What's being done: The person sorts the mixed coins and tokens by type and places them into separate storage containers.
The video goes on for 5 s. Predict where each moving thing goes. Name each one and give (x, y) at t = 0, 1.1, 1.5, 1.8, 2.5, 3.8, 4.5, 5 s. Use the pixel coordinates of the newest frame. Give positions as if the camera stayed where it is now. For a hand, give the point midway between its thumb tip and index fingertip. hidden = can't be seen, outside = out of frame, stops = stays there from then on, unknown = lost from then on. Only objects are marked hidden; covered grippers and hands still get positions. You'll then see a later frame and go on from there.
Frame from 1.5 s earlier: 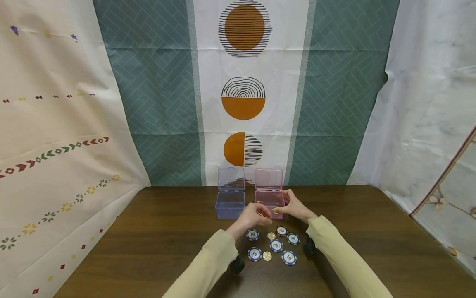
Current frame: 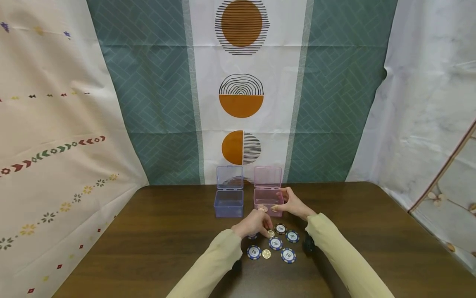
small gold coin: (271, 233) (270, 233) (269, 229) (268, 227) (267, 218) (260, 193) (264, 204) (264, 204)
left hand: (269, 234) (269, 234) (267, 228) (265, 226) (264, 216) (256, 193) (257, 188) (258, 193)

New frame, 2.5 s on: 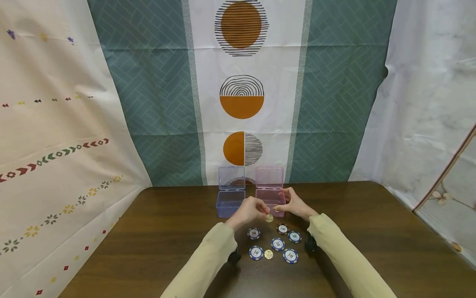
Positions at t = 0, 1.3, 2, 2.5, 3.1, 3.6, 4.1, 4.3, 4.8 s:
small gold coin: (269, 219) (261, 193) (266, 204) stops
left hand: (266, 217) (257, 193) (258, 189) (260, 193) (259, 204) (264, 224) (267, 240) (268, 245) (267, 254)

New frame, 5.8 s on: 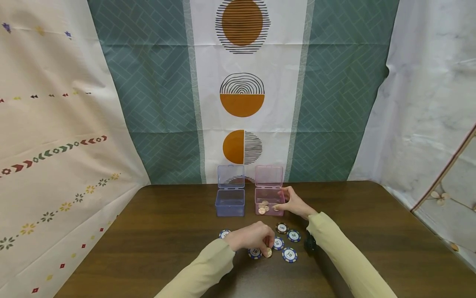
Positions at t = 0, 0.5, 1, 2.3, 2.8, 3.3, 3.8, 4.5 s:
small gold coin: (268, 252) (269, 249) (269, 241) (262, 197) (262, 195) (260, 212) stops
left hand: (268, 252) (269, 247) (267, 238) (258, 198) (259, 194) (256, 189) (249, 182) (226, 186)

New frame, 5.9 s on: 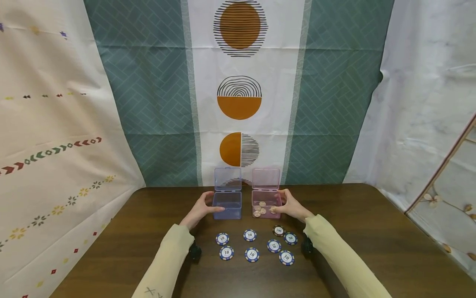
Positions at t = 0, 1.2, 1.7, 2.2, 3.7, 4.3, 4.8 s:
right hand: (272, 201) (273, 201) (273, 200) (282, 200) (288, 236) stops

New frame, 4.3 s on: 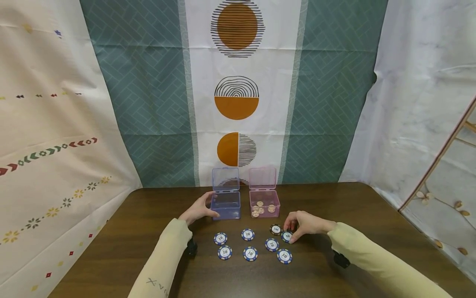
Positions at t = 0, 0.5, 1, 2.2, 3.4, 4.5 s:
blue and white poker chip: (287, 237) (286, 235) (285, 231) (243, 197) (231, 211) (231, 211)
right hand: (285, 236) (284, 236) (282, 232) (241, 200) (230, 194) (258, 201)

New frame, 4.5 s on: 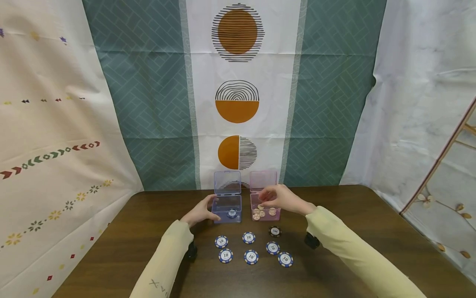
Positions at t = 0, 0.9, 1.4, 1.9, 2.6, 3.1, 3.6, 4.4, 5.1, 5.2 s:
black and white poker chip: (274, 231) (274, 231) (274, 231) (274, 231) (275, 232) (275, 232) (272, 222) (255, 200) (241, 199) (240, 199)
right hand: (258, 203) (272, 224) (273, 230) (272, 232) (272, 233) (272, 234) (269, 224) (252, 203) (238, 201) (237, 202)

